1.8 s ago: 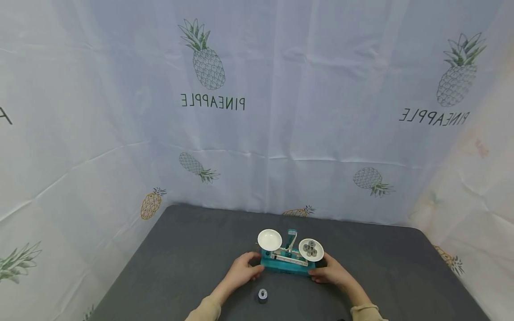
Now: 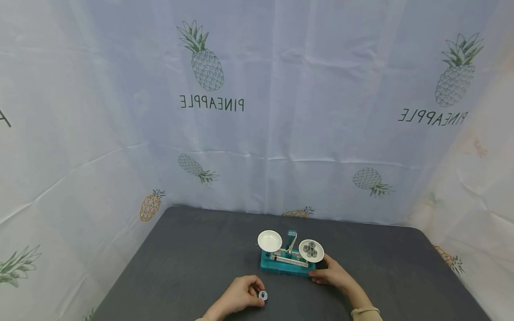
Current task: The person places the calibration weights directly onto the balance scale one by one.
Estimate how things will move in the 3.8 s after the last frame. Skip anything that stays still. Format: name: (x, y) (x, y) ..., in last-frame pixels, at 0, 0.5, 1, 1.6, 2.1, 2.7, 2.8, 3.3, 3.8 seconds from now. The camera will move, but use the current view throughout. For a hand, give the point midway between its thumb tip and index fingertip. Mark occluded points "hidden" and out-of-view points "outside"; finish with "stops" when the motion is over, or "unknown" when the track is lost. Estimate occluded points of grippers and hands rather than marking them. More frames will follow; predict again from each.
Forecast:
large silver calibration weight: (263, 296) (262, 292) (262, 270) (268, 244) stops
left hand: (264, 303) (265, 300) (263, 278) (270, 248) (272, 242) stops

